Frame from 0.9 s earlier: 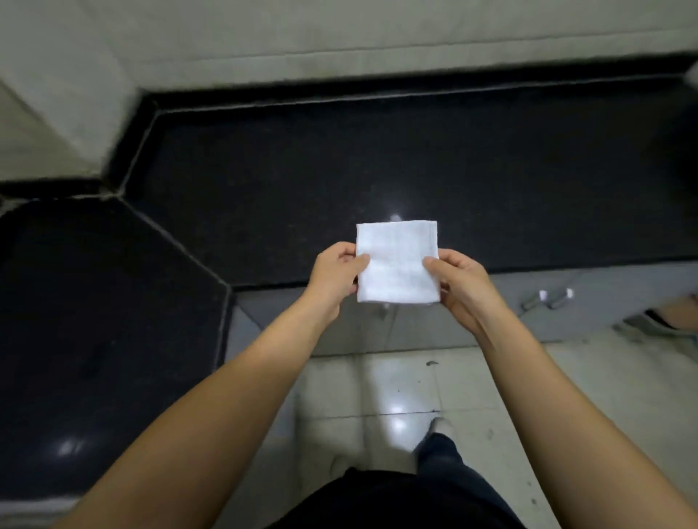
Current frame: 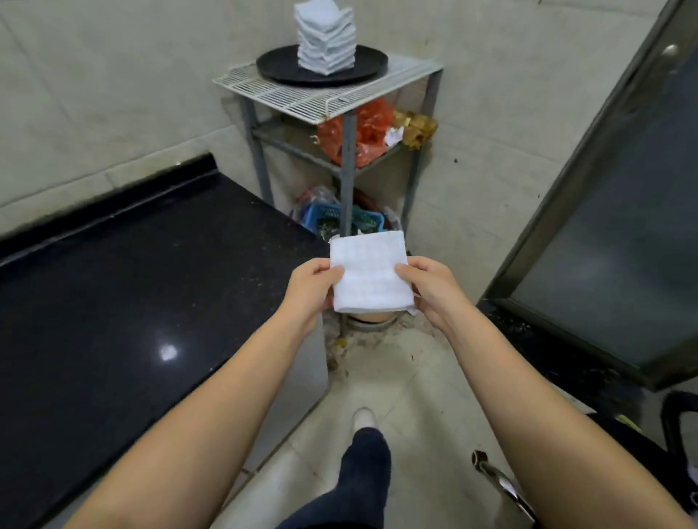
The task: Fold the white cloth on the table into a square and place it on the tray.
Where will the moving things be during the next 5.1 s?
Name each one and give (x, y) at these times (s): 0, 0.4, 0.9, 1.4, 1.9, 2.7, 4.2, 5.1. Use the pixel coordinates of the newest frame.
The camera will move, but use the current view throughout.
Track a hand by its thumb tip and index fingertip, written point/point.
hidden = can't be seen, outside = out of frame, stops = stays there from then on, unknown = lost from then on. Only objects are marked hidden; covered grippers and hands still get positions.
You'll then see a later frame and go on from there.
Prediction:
folded white cloth: (371, 272) (379, 125) outside (320, 10) (323, 17) stops
left hand: (340, 271)/(345, 270) (356, 124)/(359, 128) outside (301, 15)/(308, 15) (285, 30)/(287, 66) (287, 17)/(308, 43) (307, 28)/(321, 42) (280, 32)/(285, 59)
right hand: (395, 268)/(393, 266) (398, 120)/(395, 117) outside (328, 7)/(322, 4) (343, 16)/(333, 33) outside/(325, 23) (360, 38)/(372, 53) (354, 12)/(339, 30)

